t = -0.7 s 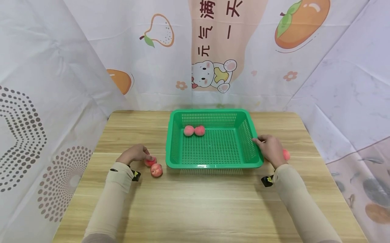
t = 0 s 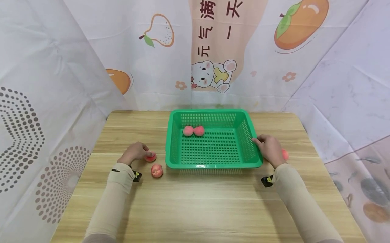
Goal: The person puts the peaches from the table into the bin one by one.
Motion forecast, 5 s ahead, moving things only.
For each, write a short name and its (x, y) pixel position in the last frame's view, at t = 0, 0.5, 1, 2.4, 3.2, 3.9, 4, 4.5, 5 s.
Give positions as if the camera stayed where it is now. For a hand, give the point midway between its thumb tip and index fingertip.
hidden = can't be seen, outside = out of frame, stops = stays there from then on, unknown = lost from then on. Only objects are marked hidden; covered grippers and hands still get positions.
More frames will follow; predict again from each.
pink-red peach: (151, 157) (151, 157) (151, 157) (150, 144) (149, 130) (158, 123) (159, 122) (168, 116) (175, 115)
left hand: (153, 154) (153, 154) (153, 155) (151, 141) (150, 126) (160, 119) (161, 118) (169, 113) (177, 112)

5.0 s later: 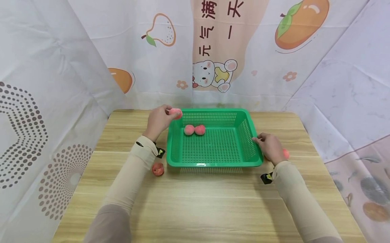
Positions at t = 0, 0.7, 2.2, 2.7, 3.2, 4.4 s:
pink-red peach: (176, 114) (188, 114) (190, 142) stops
left hand: (179, 111) (191, 112) (195, 140) (193, 142) (193, 138) (190, 124)

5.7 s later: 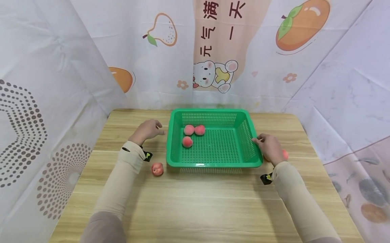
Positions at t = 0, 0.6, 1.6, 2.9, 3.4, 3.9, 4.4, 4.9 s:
red-orange peach: (157, 169) (157, 169) (157, 169) (158, 169) (158, 169) (157, 164) (157, 157) (156, 146)
left hand: (166, 130) (162, 137) (163, 154) (163, 168) (163, 167) (161, 162) (160, 152) (158, 144)

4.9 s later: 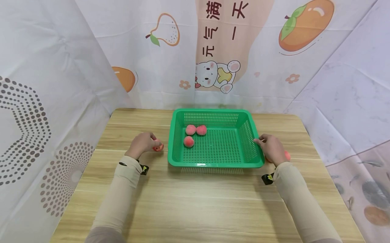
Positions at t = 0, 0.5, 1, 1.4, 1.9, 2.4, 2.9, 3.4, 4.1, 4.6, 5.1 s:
red-orange peach: (158, 145) (156, 135) (156, 127) (160, 124) (166, 123) (171, 122) (176, 122) (181, 120) (191, 119) (195, 122) (199, 128)
left hand: (160, 144) (157, 132) (158, 126) (162, 120) (168, 119) (174, 118) (179, 118) (184, 117) (195, 117) (199, 119) (203, 126)

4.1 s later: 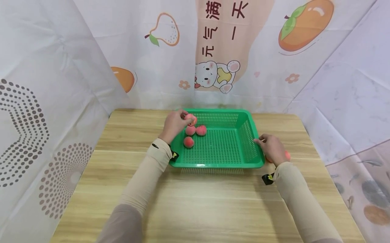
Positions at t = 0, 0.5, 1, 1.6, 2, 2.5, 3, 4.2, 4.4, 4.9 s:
red-orange peach: (191, 119) (195, 123) (199, 128) (199, 134) (200, 139) stops
left hand: (195, 117) (199, 120) (203, 126) (203, 135) (201, 138) (203, 139) (203, 140) (202, 131) (203, 131) (204, 119)

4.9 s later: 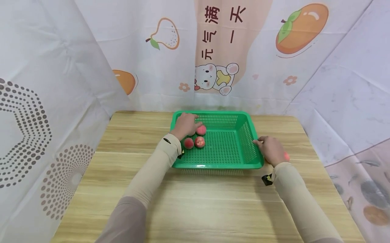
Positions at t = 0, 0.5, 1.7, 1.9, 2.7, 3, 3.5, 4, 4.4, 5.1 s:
left hand: (204, 120) (200, 115) (174, 123) (174, 126) (174, 127) (175, 128) stops

